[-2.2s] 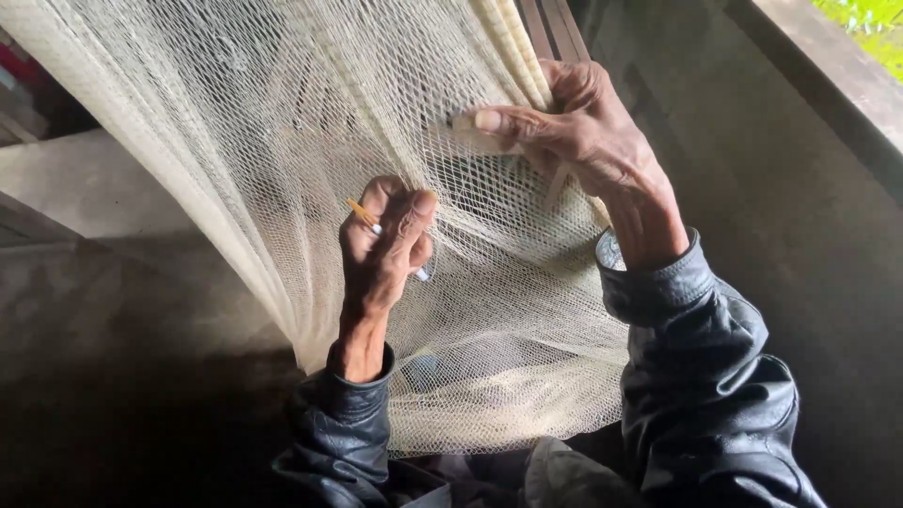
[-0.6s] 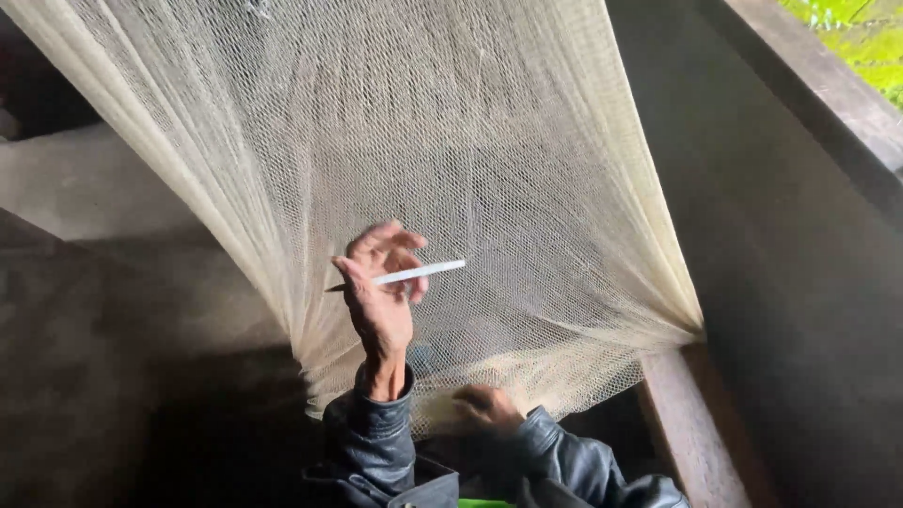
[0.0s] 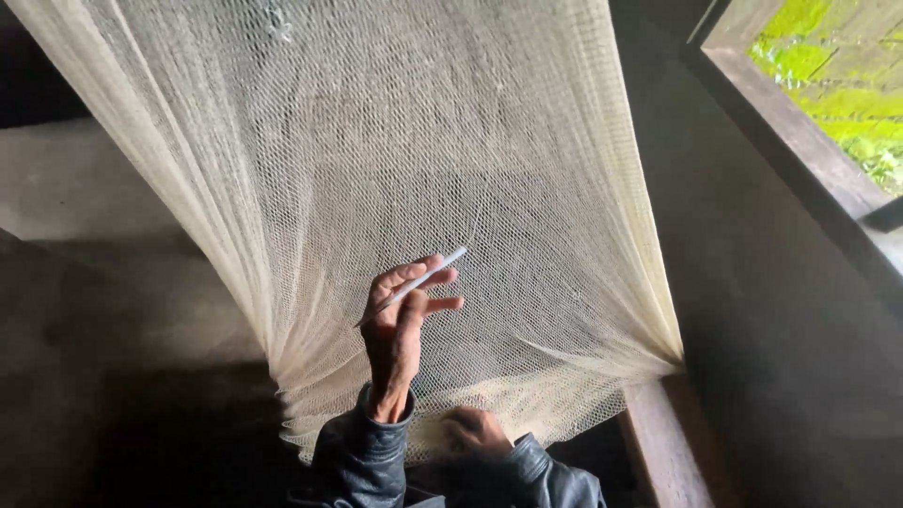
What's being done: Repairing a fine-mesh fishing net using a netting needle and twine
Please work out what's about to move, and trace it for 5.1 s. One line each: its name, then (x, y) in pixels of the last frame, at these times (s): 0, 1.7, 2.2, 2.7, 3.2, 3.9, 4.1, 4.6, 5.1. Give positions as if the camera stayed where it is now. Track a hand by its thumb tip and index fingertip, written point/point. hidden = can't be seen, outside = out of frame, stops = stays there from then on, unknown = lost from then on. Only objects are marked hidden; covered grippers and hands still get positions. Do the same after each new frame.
netting needle wound with white twine: (412, 286) (388, 323) (409, 318) (400, 314) (231, 273) (425, 191) (459, 159) (487, 132) (508, 119)
cream fine-mesh fishing net: (402, 198) (402, 198) (402, 198) (410, 190) (403, 192) (405, 184) (407, 183) (409, 183) (415, 179)
left hand: (415, 291)/(420, 273) (401, 347)/(423, 290) (415, 325)/(428, 283) (410, 320)/(431, 283) (205, 299)/(201, 260) (414, 206)/(416, 177) (442, 178)/(445, 147) (467, 149)/(468, 117) (487, 126)/(492, 102)
right hand: (445, 421)/(436, 422) (446, 366)/(422, 302) (516, 168)/(542, 141) (518, 141)/(530, 131) (529, 157)/(532, 150) (541, 154)/(541, 156) (550, 154)/(592, 151) (568, 150)/(553, 152) (593, 141)/(588, 146)

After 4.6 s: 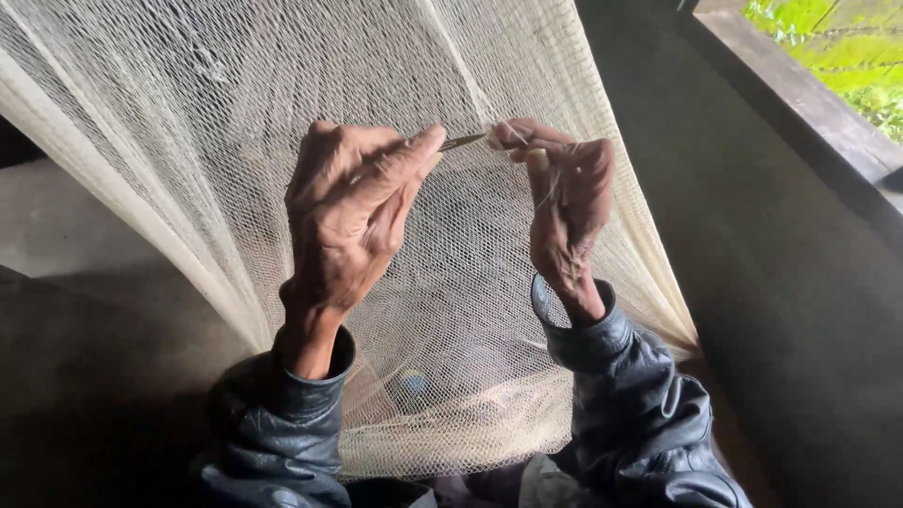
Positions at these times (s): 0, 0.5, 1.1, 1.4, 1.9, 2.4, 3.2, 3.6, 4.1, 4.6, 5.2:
netting needle wound with white twine: (449, 145) (469, 129) (407, 145) (405, 144) (407, 140) (419, 139) (458, 168) (325, 198) (365, 165) (340, 157) (402, 139)
left hand: (431, 164)/(425, 133) (450, 138)/(448, 114) (449, 136)/(458, 113) (451, 142)/(459, 115) (453, 136)/(464, 124) (457, 149)/(471, 130) (504, 194)/(526, 165) (309, 249)/(318, 193) (326, 143)/(368, 134) (334, 145)/(369, 150) (437, 153)/(434, 125)
right hand: (539, 156)/(524, 158) (563, 145)/(559, 150) (565, 151)/(554, 152) (565, 153)/(553, 152) (560, 148)/(551, 139) (548, 149)/(552, 154) (508, 191)/(556, 168) (470, 190)/(462, 189) (466, 192)/(461, 193) (473, 193)/(489, 186) (484, 132)/(509, 130)

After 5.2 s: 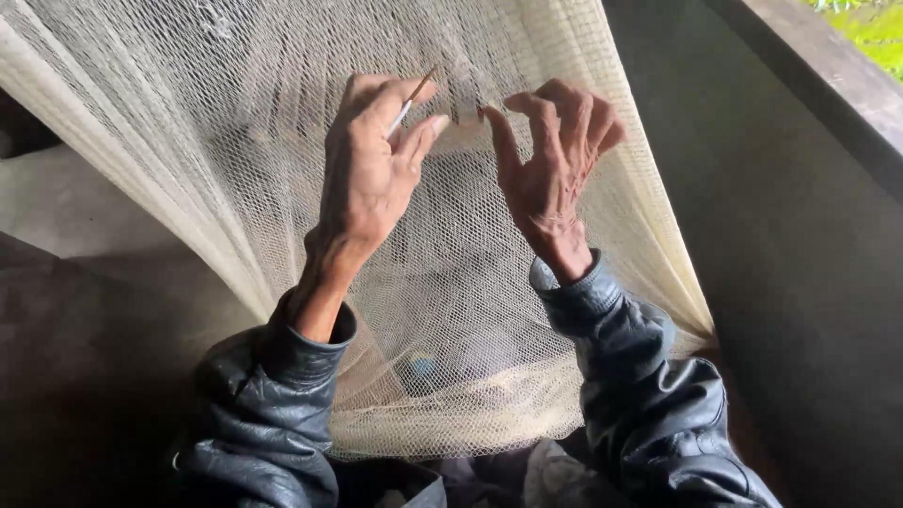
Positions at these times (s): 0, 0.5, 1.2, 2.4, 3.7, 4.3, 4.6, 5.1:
netting needle wound with white twine: (401, 114) (370, 114) (329, 128) (266, 158) (357, 356) (390, 394) (405, 415) (530, 382)
cream fine-mesh fishing net: (395, 181) (395, 181) (395, 181) (398, 186) (393, 228) stops
left hand: (438, 129)/(434, 100) (402, 91)/(402, 100) (375, 90)/(376, 95) (344, 129)/(356, 124) (367, 317)/(395, 302) (397, 352)/(421, 296) (404, 458)/(391, 346) (305, 430)/(310, 434)
right hand: (487, 107)/(514, 105) (503, 123)/(520, 124) (463, 86)/(491, 77) (479, 149)/(487, 161) (431, 344)/(425, 323) (425, 355)/(414, 332) (423, 385)/(405, 381) (507, 370)/(500, 350)

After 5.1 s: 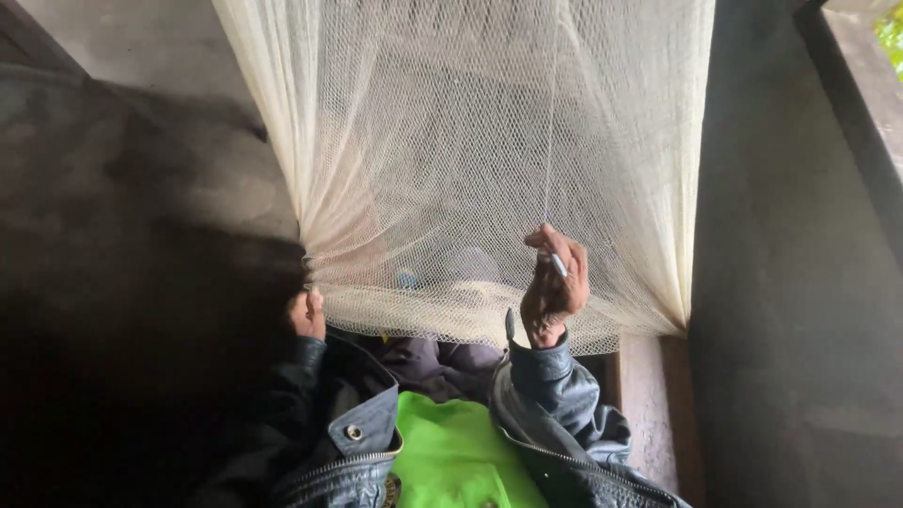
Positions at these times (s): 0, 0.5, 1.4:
netting needle wound with white twine: (560, 267) (541, 269) (515, 271)
left hand: (317, 287)/(319, 294) (341, 307)/(314, 297) (325, 308)/(315, 299)
right hand: (543, 253)/(544, 232) (524, 253)/(530, 234) (502, 257)/(500, 236)

